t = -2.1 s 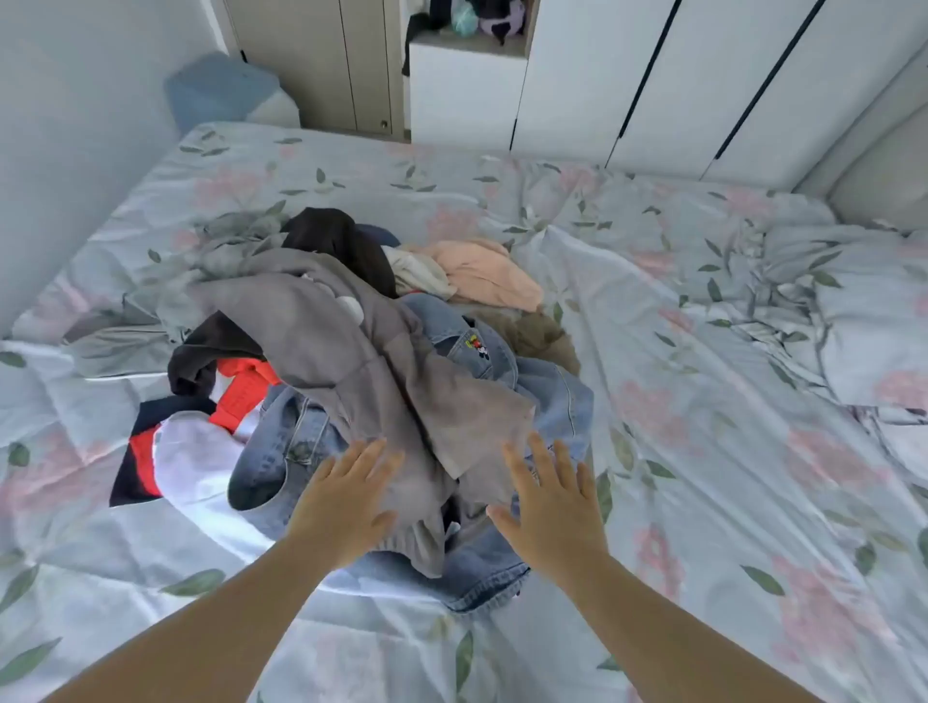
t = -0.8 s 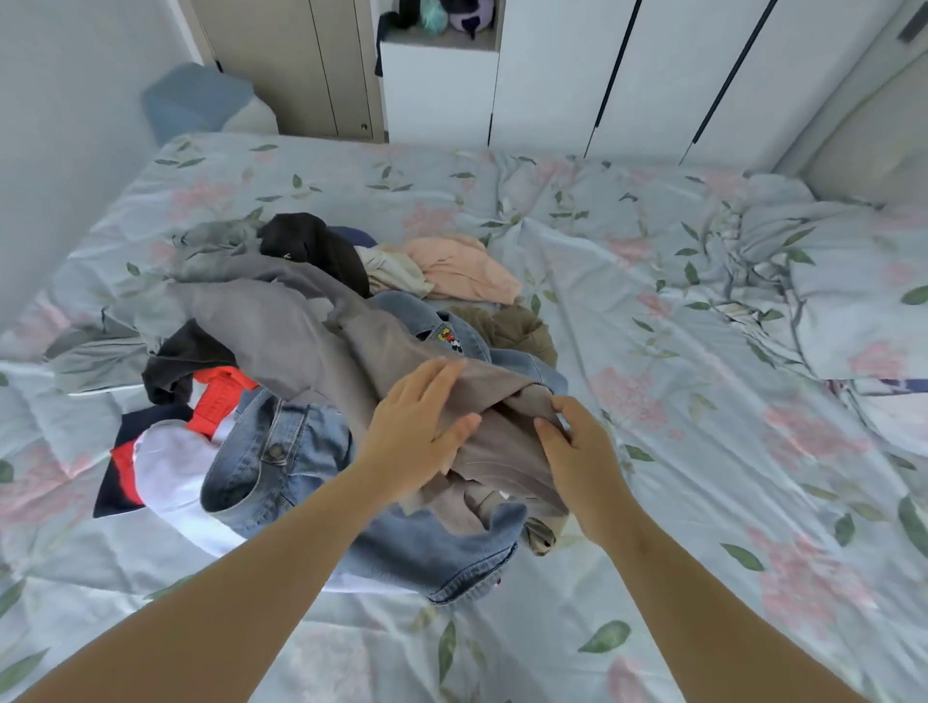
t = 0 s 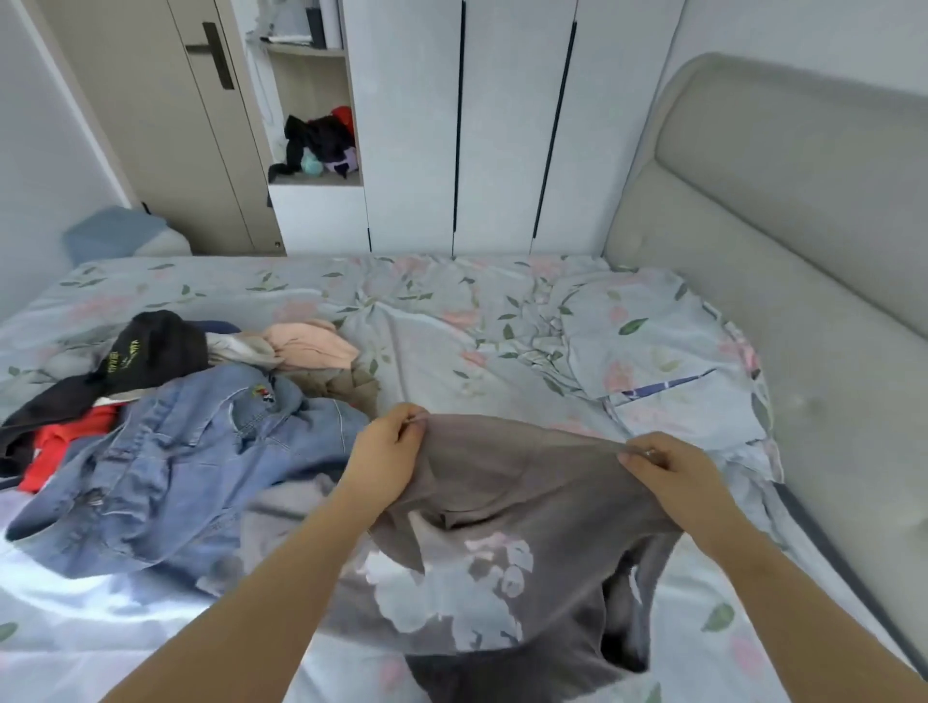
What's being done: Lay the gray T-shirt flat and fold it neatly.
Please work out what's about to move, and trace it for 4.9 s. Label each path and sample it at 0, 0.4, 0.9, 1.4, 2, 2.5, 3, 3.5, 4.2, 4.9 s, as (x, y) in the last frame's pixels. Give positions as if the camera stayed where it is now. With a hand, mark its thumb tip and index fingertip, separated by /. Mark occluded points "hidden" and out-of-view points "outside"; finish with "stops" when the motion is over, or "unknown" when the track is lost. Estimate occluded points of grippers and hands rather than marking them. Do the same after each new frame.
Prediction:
gray printed T-shirt: (493, 544) (484, 565) (477, 590) (446, 589) (439, 582) (451, 546) (498, 592) outside (578, 598) (535, 501)
left hand: (414, 415)/(427, 419) (403, 457)/(420, 441) (461, 469)/(457, 491) (444, 516)/(439, 503) (355, 456)/(359, 486) (321, 466)/(327, 479) (208, 444)/(230, 469) unknown
right hand: (616, 456)/(615, 460) (523, 448)/(530, 464) (500, 492)/(510, 489) (484, 489)/(471, 496) (555, 564)/(553, 569) (575, 464)/(563, 463) (805, 434)/(799, 436) unknown

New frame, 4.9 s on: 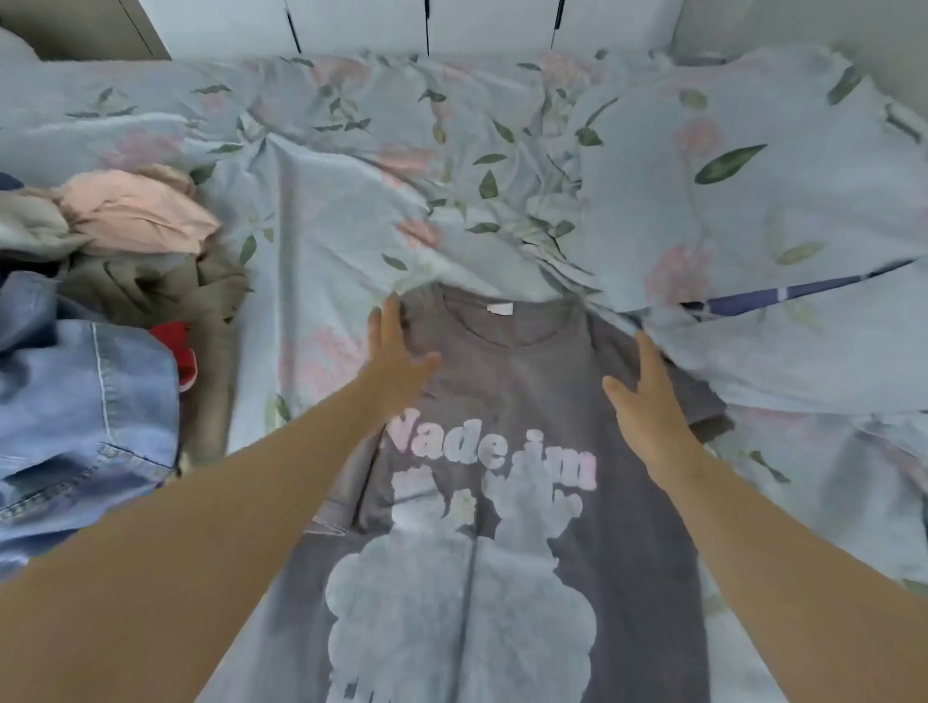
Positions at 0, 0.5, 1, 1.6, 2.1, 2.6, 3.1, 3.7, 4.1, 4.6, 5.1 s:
gray printed T-shirt: (478, 536) (494, 536) (510, 528) (512, 543) (511, 559) (478, 522) (458, 507) (461, 490) (459, 514) (449, 553) (449, 531)
left hand: (436, 351)/(393, 286) (538, 460)/(501, 400) (528, 457)/(499, 408) (527, 457)/(498, 412) (519, 450)/(497, 408) (380, 436)/(337, 397) (327, 378)/(327, 375) (366, 393)/(356, 352) (303, 487)/(293, 454) (316, 511)/(296, 519) (232, 355)/(230, 382)
right hand: (605, 371)/(635, 326) (695, 451)/(697, 447) (744, 424)/(755, 423) (775, 467)/(778, 474) (644, 462)/(636, 435) (458, 429)/(470, 419) (465, 427)/(476, 419) (460, 437)/(464, 426) (462, 436)/(470, 428) (430, 468)/(446, 444) (425, 458)/(458, 429)

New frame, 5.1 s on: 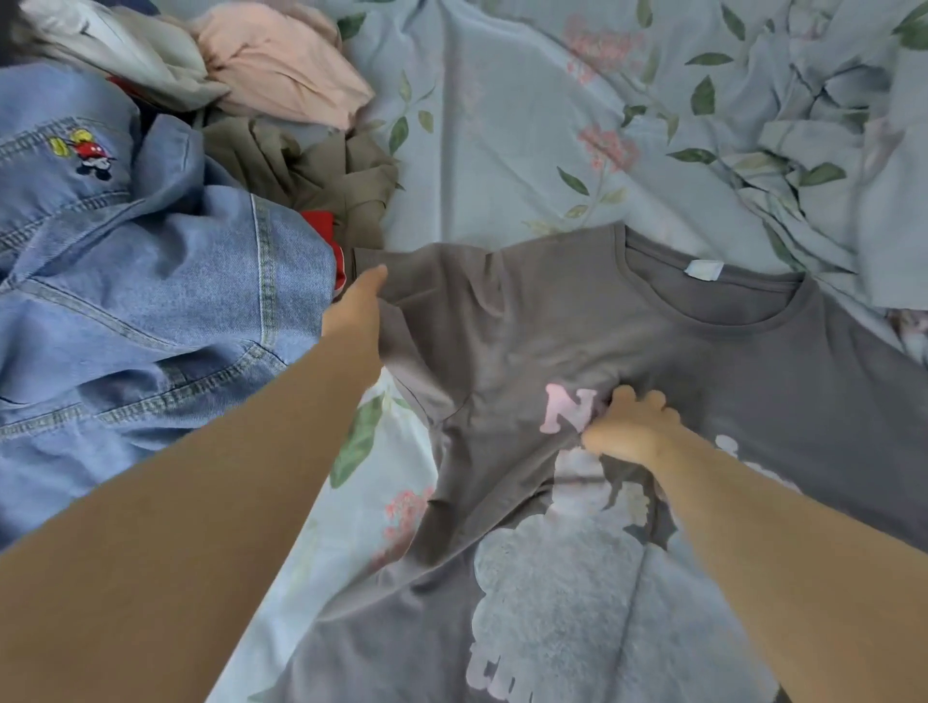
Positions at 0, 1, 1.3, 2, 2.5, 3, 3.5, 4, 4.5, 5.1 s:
gray printed T-shirt: (609, 529) (616, 506) (613, 513) (603, 586) (626, 643) (639, 701) (637, 700) (638, 688) (619, 688) (614, 638)
left hand: (394, 268)/(376, 297) (513, 269)/(511, 271) (527, 289)/(513, 240) outside/(560, 636) outside outside outside outside outside (416, 437)/(396, 421)
right hand: (580, 432)/(617, 406) (585, 431)/(614, 403) (584, 426)/(612, 403) outside outside outside outside outside outside (567, 506)/(571, 456)

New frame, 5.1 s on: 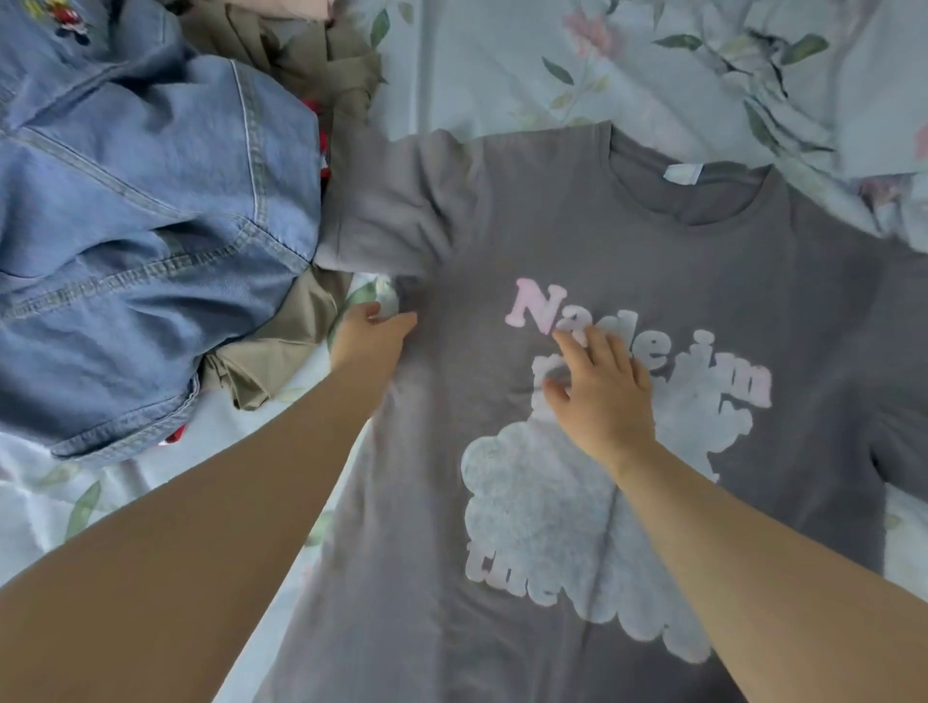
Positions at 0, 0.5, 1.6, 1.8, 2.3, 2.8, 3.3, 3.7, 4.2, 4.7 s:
gray printed T-shirt: (594, 478) (604, 435) (597, 414) (589, 414) (597, 423) (616, 451) (642, 448) (637, 448) (649, 438) (675, 435)
left hand: (410, 312)/(390, 302) (394, 175)/(371, 184) (473, 323)/(451, 284) (474, 235)/(464, 275) (490, 231)/(462, 175) (685, 355)/(672, 299) (702, 372)/(674, 315) (702, 272)/(671, 268) (774, 228)/(776, 198) (883, 309)/(899, 298)
right hand: (552, 370)/(556, 328) (557, 359)/(562, 315) (630, 181)/(633, 179) (572, 246)/(581, 258) (578, 299)/(597, 297) (826, 412)/(823, 420) outside (789, 418)/(808, 392) (800, 456)/(839, 435) (846, 432)/(869, 456)

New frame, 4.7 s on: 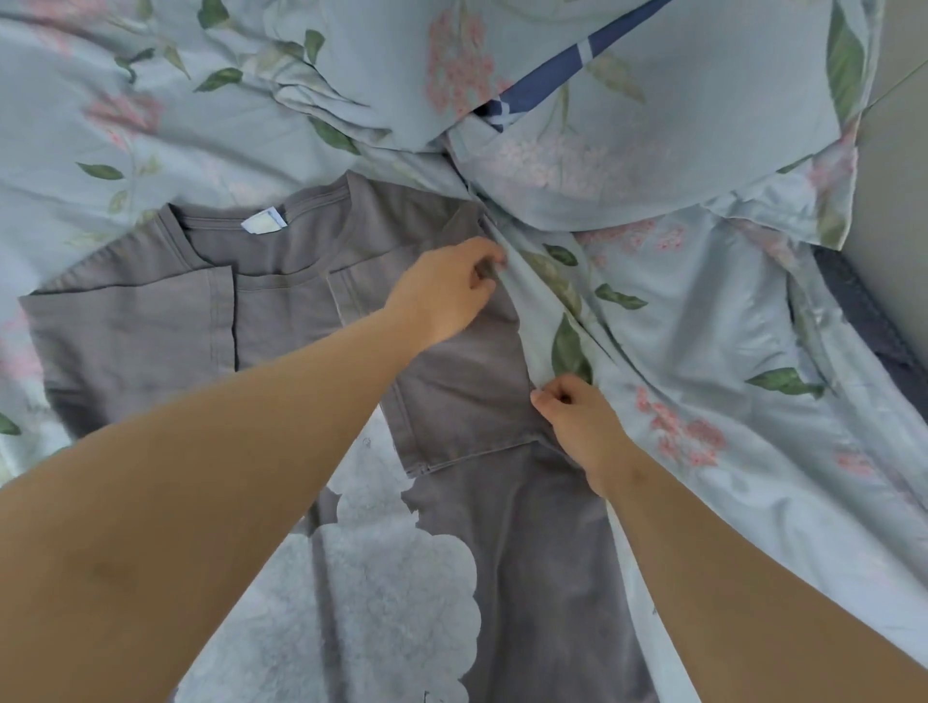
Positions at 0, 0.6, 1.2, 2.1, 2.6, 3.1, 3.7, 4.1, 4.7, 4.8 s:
gray printed T-shirt: (362, 500) (369, 514) (201, 591) (189, 661) (184, 679) (203, 646) (178, 660) (193, 648) (179, 701) (191, 685)
left hand: (486, 273)/(502, 250) (506, 269)/(464, 257) (84, 337)/(64, 299) (78, 522)/(74, 452) outside outside outside outside outside outside
right hand: (534, 390)/(549, 409) (515, 440)/(531, 411) (127, 597)/(117, 521) outside outside outside outside outside outside outside

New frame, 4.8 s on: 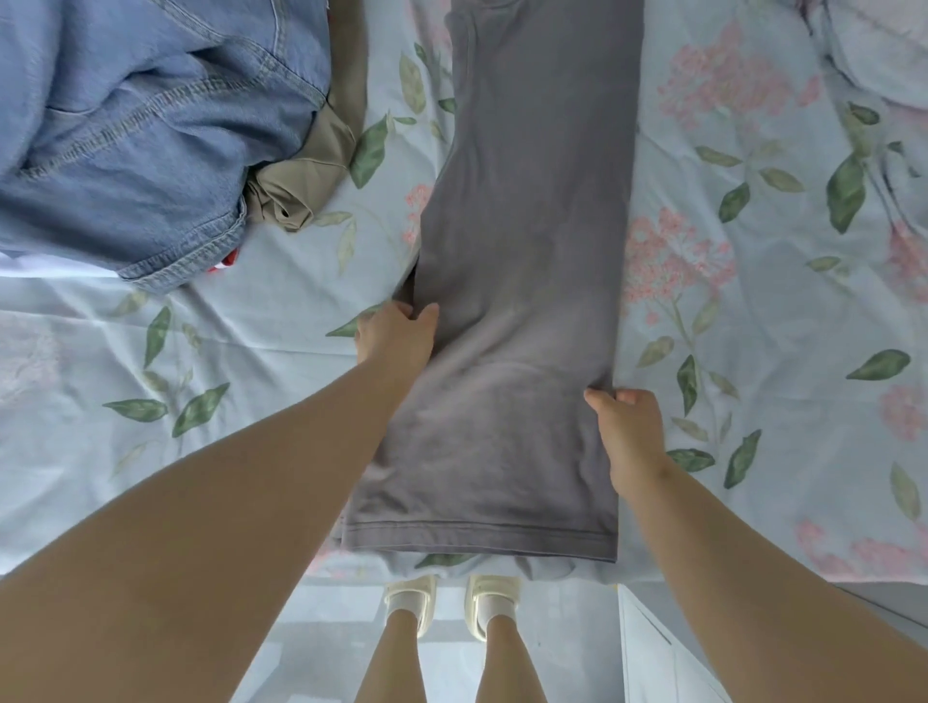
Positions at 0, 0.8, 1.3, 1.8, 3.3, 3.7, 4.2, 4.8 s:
gray printed T-shirt: (519, 268) (519, 268) (513, 271) (512, 267) (529, 118) (566, 246) (589, 196) (554, 230)
left hand: (434, 301)/(427, 325) (412, 321)/(391, 316) (411, 204)/(416, 213) (426, 284)/(415, 292) (465, 174)/(428, 171) (460, 303)/(438, 298) (476, 160)/(471, 160) (474, 189)/(432, 200)
right hand: (586, 393)/(624, 409) (592, 400)/(608, 413) (605, 331)/(603, 339) (605, 347)/(608, 379) (605, 169)/(619, 183) (667, 337)/(668, 349) (708, 177)/(703, 168) (632, 217)/(645, 229)

